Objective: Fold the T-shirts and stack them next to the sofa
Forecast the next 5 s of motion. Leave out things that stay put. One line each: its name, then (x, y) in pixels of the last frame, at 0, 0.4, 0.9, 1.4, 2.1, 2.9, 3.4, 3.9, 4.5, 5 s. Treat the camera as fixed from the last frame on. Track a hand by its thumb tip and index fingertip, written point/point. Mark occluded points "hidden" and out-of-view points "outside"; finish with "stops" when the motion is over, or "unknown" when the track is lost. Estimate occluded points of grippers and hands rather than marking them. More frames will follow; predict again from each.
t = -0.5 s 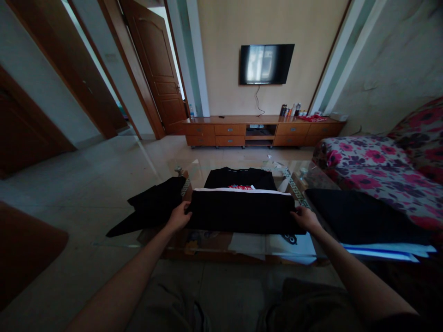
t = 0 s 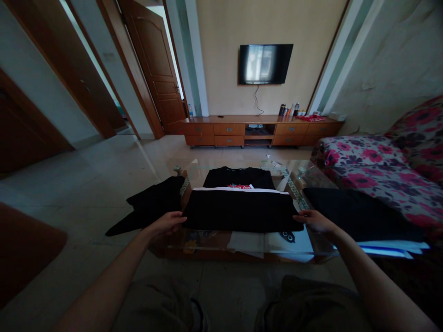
left hand: (187, 219)/(185, 218) (185, 227)/(186, 220) (182, 228)/(186, 218) (184, 224)/(187, 215) (186, 213)/(182, 214) (220, 220)/(226, 211) (234, 219)/(236, 206) (235, 227)/(235, 209) (208, 225)/(207, 209) (216, 207)/(214, 198)
right hand: (292, 216)/(299, 220) (297, 236)/(302, 232) (297, 231)/(301, 229) (296, 224)/(297, 223) (293, 217)/(298, 224) (260, 222)/(254, 212) (236, 212)/(240, 200) (233, 222)/(236, 208) (273, 225)/(281, 213) (253, 206)/(257, 200)

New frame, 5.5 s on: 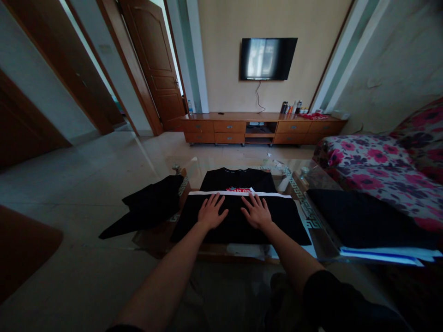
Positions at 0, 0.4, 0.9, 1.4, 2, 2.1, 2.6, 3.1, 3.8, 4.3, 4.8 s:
black T-shirt with white hem and red print: (240, 207) (240, 207) (242, 211) (243, 212) (243, 212) (242, 212) (241, 210) (241, 212) (241, 209) (242, 207) (244, 223)
left hand: (227, 211)/(225, 197) (203, 207)/(198, 196) (209, 209)/(207, 198) (229, 222)/(233, 207) (202, 220)/(205, 206) (203, 220)/(205, 207) (202, 197)/(199, 190) (210, 180)/(206, 174) (214, 174)/(217, 172) (209, 173)/(210, 171) (192, 213)/(198, 211)
right hand: (243, 208)/(244, 198) (280, 208)/(287, 198) (276, 210)/(281, 199) (260, 221)/(261, 208) (282, 225)/(281, 210) (282, 225)/(280, 211) (278, 198)/(281, 192) (272, 182)/(274, 178) (269, 175)/(268, 173) (275, 172)/(274, 171) (297, 221)/(292, 218)

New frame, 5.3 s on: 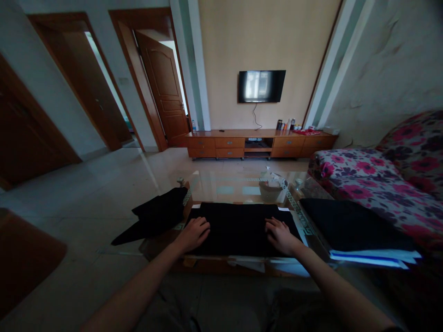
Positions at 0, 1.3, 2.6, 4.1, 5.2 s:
left hand: (208, 230)/(209, 231) (225, 223)/(226, 218) (237, 221)/(238, 207) (226, 222)/(228, 211) (209, 220)/(205, 209)
right hand: (272, 237)/(268, 234) (256, 220)/(257, 212) (233, 214)/(236, 205) (252, 218)/(258, 208) (273, 219)/(281, 211)

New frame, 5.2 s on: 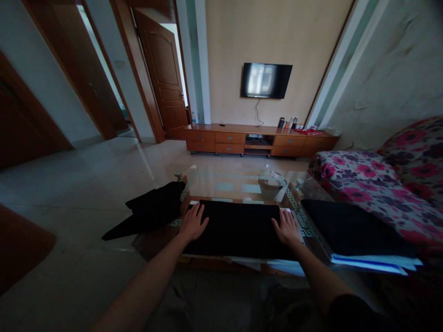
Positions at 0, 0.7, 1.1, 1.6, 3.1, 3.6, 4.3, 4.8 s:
black T-shirt with white hem and red print: (239, 230) (239, 229) (237, 228) (238, 228) (249, 223) (250, 221) (236, 220) (233, 221)
left hand: (207, 218)/(203, 206) (200, 214)/(189, 211) (199, 218)/(188, 216) (198, 218)/(190, 214) (264, 253)/(264, 260) (225, 202)/(232, 201) (225, 216)/(226, 214) (219, 217)/(218, 217)
right hand: (274, 220)/(282, 211) (275, 219)/(284, 211) (275, 219)/(284, 211) (276, 219)/(284, 211) (253, 201)/(249, 200) (259, 202)/(258, 198) (262, 211)/(261, 214) (256, 222)/(256, 219)

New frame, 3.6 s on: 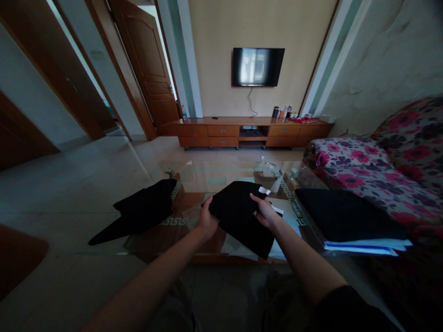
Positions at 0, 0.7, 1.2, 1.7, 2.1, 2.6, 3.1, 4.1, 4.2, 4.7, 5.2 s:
black T-shirt with white hem and red print: (241, 216) (227, 216) (224, 216) (224, 216) (224, 217) (223, 214) (223, 216) (238, 227) (239, 226) (257, 231) (252, 233)
left hand: (214, 198)/(222, 197) (215, 212)/(217, 210) (209, 214)/(209, 214) (208, 218)/(206, 212) (211, 228)/(211, 225) (205, 223)/(201, 215) (207, 226)/(200, 211) (210, 204)/(209, 197) (211, 205)/(207, 192) (219, 238)/(214, 234) (218, 241)/(209, 248)
right hand: (250, 195)/(250, 192) (253, 205)/(253, 208) (248, 216)/(249, 213) (251, 218)/(254, 220) (251, 220)/(254, 223) (248, 219)/(251, 219) (243, 216)/(246, 215) (263, 198)/(266, 187) (264, 198)/(267, 188) (267, 205)/(267, 194) (263, 206)/(263, 195)

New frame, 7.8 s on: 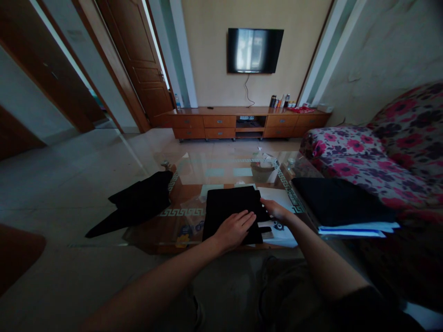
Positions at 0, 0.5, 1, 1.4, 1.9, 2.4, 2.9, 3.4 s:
black T-shirt with white hem and red print: (233, 214) (235, 215) (236, 215) (236, 215) (236, 213) (241, 207) (239, 209) (237, 210)
left hand: (247, 231)/(257, 218) (250, 248)/(261, 231) (249, 242)/(261, 234) (250, 243)/(262, 234) (242, 236)/(254, 229) (209, 208)/(219, 197) (226, 212)/(225, 197) (217, 207)/(212, 198)
right hand: (261, 200)/(256, 207) (257, 206)/(260, 207) (259, 198)/(261, 203) (251, 201)/(249, 190) (252, 203)/(257, 194) (256, 211)/(266, 219) (245, 207)/(248, 195) (239, 212)/(241, 200)

